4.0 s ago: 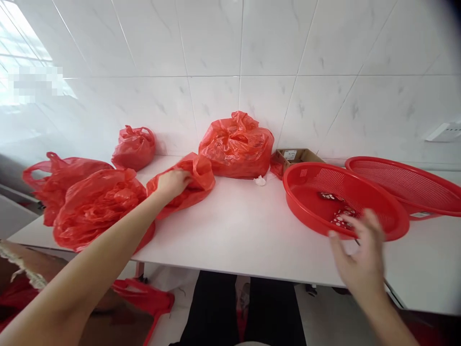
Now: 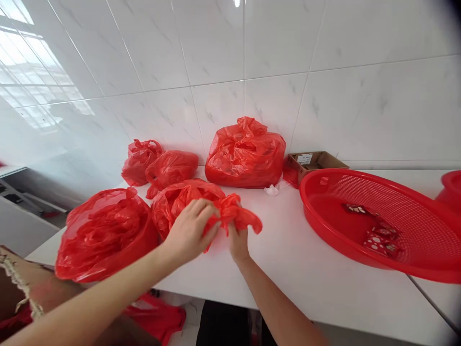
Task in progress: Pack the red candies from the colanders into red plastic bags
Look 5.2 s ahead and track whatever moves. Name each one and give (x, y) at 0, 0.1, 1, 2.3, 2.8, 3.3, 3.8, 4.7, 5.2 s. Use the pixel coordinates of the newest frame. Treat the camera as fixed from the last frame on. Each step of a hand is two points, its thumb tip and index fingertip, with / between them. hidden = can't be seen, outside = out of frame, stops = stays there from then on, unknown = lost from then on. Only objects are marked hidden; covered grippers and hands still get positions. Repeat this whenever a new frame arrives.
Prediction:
small red plastic bag: (232, 213) (248, 211) (284, 268) (290, 315) (273, 278) (290, 263) (292, 271) (306, 275) (292, 279)
handful of red wrapped candies: (355, 209) (355, 209) (355, 209) (355, 209) (355, 209) (359, 210) (363, 212) (327, 219) (293, 249)
left hand: (219, 222)/(221, 218) (225, 244)/(227, 237) (217, 248)/(219, 246) (263, 306)/(259, 313) (234, 266)/(240, 251) (255, 245)/(258, 239) (255, 262)/(255, 251) (265, 257)/(257, 239) (262, 258)/(252, 237)
right hand: (231, 214)/(227, 209) (252, 208)/(244, 217) (341, 270)/(339, 255) (287, 314)/(276, 305) (330, 309)/(298, 262) (370, 214)/(354, 189) (376, 232)/(352, 209) (334, 226)/(323, 221) (298, 254)/(290, 252)

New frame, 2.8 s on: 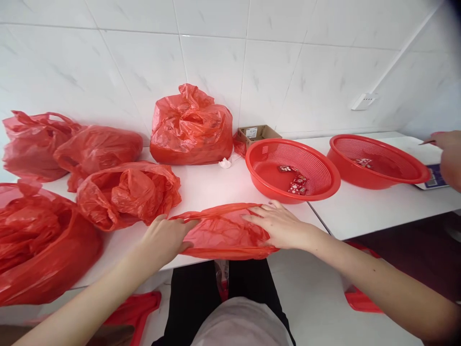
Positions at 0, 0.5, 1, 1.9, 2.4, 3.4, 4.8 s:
small red plastic bag: (225, 233) (236, 218) (239, 223) (247, 222) (238, 228) (232, 222) (228, 225)
handful of red wrapped candies: (286, 168) (287, 170) (288, 171) (260, 178) (238, 207) (235, 213) (235, 213)
handful of red wrapped candies: (300, 180) (300, 180) (300, 180) (300, 180) (300, 180) (291, 180) (223, 223)
left hand: (190, 235)/(196, 221) (207, 212)/(210, 206) (208, 226)/(209, 218) (214, 218)/(209, 207) (212, 219)/(205, 207) (204, 220)/(198, 208) (201, 221)/(197, 207)
right hand: (263, 239)/(243, 216) (287, 170)/(280, 154) (294, 183)/(282, 171) (264, 181)/(257, 179) (241, 209)/(235, 209) (289, 187)/(287, 180) (293, 192)/(293, 188)

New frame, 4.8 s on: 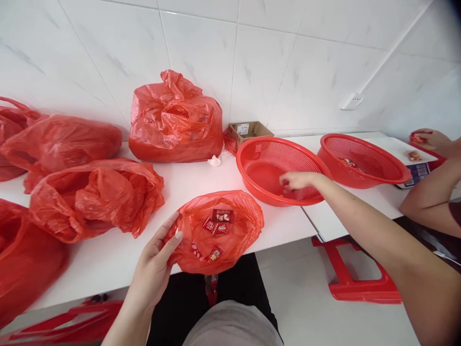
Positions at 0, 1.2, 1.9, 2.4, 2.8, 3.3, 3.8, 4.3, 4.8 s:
small red plastic bag: (215, 232) (209, 236) (211, 239) (187, 238) (182, 222) (179, 246) (178, 224) (189, 231) (184, 221)
red candy packet with white spots: (287, 187) (190, 253) (190, 253) hidden hidden hidden hidden hidden hidden
left hand: (184, 230)/(180, 212) (172, 243)/(169, 231) (168, 254)/(171, 251) (86, 241)/(87, 242) unknown
right hand: (285, 193)/(285, 189) (278, 202)/(275, 187) (244, 201)/(238, 191) (274, 196)/(262, 203) (282, 117)/(269, 114) (161, 158)/(130, 152) (185, 184)/(181, 183) (194, 185)/(176, 173) (202, 178)/(167, 157)

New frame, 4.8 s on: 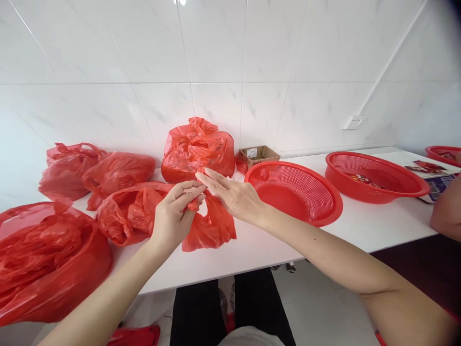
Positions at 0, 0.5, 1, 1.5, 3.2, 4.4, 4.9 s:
small red plastic bag: (210, 223) (218, 215) (213, 238) (215, 234) (224, 230) hidden hidden
left hand: (200, 197)/(209, 187) (211, 230)/(220, 215) (190, 204)/(201, 216) (213, 203)/(206, 214) (215, 216)/(214, 212) unknown
right hand: (222, 191)/(199, 177) (228, 178)/(219, 177) (211, 189)/(213, 191) (194, 199)/(193, 187) (214, 223)/(208, 217) (212, 234)/(210, 237) (225, 243)/(227, 247)

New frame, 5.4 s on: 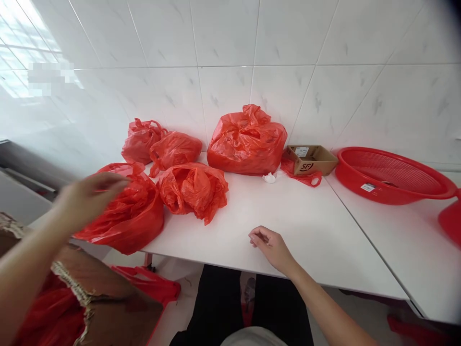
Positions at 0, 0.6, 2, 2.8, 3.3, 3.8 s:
small red plastic bag: (196, 186) (219, 159) (290, 229) (278, 222) (288, 242) (277, 254)
red plastic colander: (393, 176) (393, 176) (393, 176) (393, 176) (398, 171) (403, 153)
left hand: (137, 183)/(135, 183) (191, 155)/(193, 153) (259, 202)/(259, 205) (247, 215)/(255, 195) (248, 227)/(250, 200) (241, 229)/(237, 206)
right hand: (252, 235)/(251, 241) (259, 198)/(253, 194) (303, 234)/(293, 235) (305, 249)/(288, 234) (372, 183)/(389, 173) (400, 169)/(409, 173)

